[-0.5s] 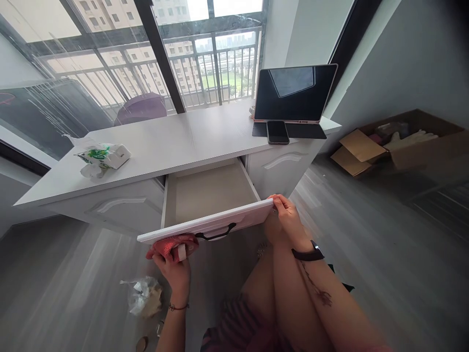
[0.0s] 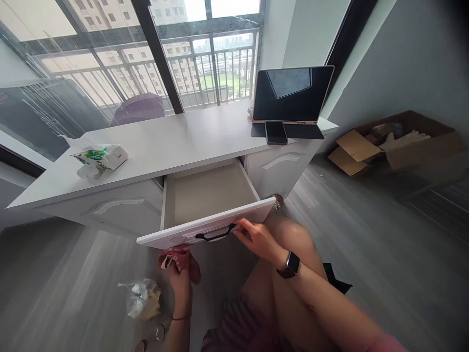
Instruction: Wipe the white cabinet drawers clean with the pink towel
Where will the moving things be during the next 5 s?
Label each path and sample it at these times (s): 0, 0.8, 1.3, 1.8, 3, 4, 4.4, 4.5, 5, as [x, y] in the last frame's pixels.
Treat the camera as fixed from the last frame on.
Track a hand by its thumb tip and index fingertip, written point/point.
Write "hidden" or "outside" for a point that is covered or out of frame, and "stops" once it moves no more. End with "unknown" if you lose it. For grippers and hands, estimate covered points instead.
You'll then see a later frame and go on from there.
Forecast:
pink towel: [181, 257] [193, 270] [198, 265] [199, 255] [204, 273] [191, 265] [193, 272] [194, 273] [205, 269]
white drawer with black handle: [212, 226] [203, 196] [202, 181] stops
right hand: [237, 232]/[232, 226] [212, 200]/[216, 199] [211, 182]/[213, 181] [194, 232]/[194, 219] [207, 270]/[207, 247] [203, 236]/[204, 229] [221, 209]/[219, 202] [220, 209]/[218, 202] [216, 216]/[217, 215]

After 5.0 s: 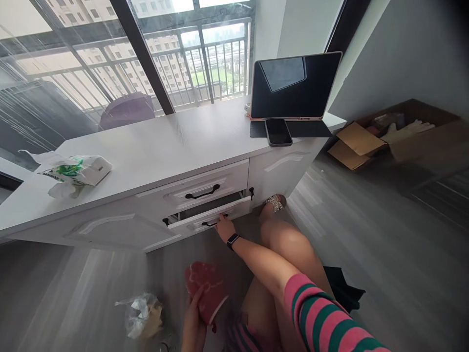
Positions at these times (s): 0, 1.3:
pink towel: [207, 289] [201, 252]
white drawer with black handle: [213, 218] [222, 253]
left hand: [205, 287]/[200, 280] [201, 252]/[196, 247]
right hand: [217, 225]/[217, 224] [219, 272]/[221, 262]

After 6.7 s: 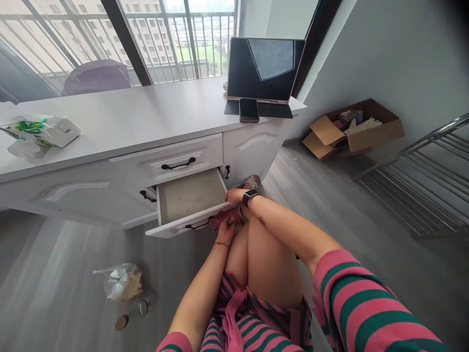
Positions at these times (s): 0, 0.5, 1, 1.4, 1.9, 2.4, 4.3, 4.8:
pink towel: [226, 217] [221, 218] [211, 216] [172, 232] [177, 234] [213, 221] [147, 251] [147, 250]
white drawer with black handle: [196, 221] [196, 220] [197, 219] [196, 218] [196, 217] [195, 218] [188, 197] [185, 183]
left hand: [233, 209]/[235, 208] [229, 212]/[227, 206] [212, 215]/[210, 209] [172, 233]/[168, 228] [189, 224]/[185, 225] [214, 210]/[214, 207] [151, 255]/[143, 251] unknown

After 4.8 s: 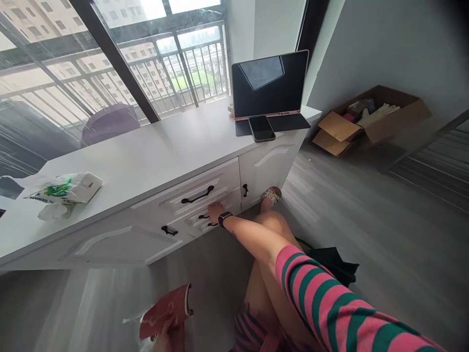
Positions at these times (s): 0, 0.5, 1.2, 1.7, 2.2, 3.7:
pink towel: [179, 298] [179, 298] [196, 281] [190, 281] [192, 286] hidden
right hand: [209, 217]/[210, 209] [198, 251]/[195, 246] [217, 284]/[202, 261] [198, 293]/[186, 271] [187, 294]/[185, 270] [208, 207]/[201, 197]

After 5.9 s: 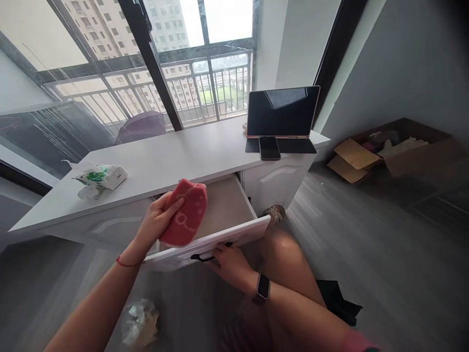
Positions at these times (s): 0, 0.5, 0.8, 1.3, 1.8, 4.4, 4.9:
pink towel: [185, 212] [236, 215] [231, 202] [227, 189] [218, 189] hidden hidden
white drawer with black handle: [211, 247] [210, 245] [211, 245] [213, 244] [213, 245] [206, 254] [204, 261]
left hand: [183, 201]/[184, 202] [237, 229]/[243, 222] unknown
right hand: [209, 262]/[212, 259] [210, 263]/[212, 260] [215, 264]/[213, 261] [219, 266]/[214, 260] [215, 262]/[213, 260] [226, 239]/[220, 234] [244, 229]/[240, 225]

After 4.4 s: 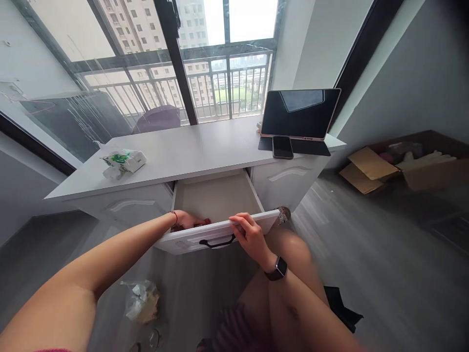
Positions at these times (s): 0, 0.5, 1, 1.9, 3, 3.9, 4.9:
pink towel: hidden hidden [145, 281] [189, 227] [246, 228] [189, 217] [189, 220]
white drawer with black handle: [216, 235] [215, 238] [215, 233] [212, 220] stops
right hand: [235, 226]/[229, 220] [253, 218]/[249, 215] [251, 213]/[252, 211] [258, 194]/[253, 198] [277, 185]/[262, 197] [274, 185]/[262, 197] [268, 190]/[260, 195]

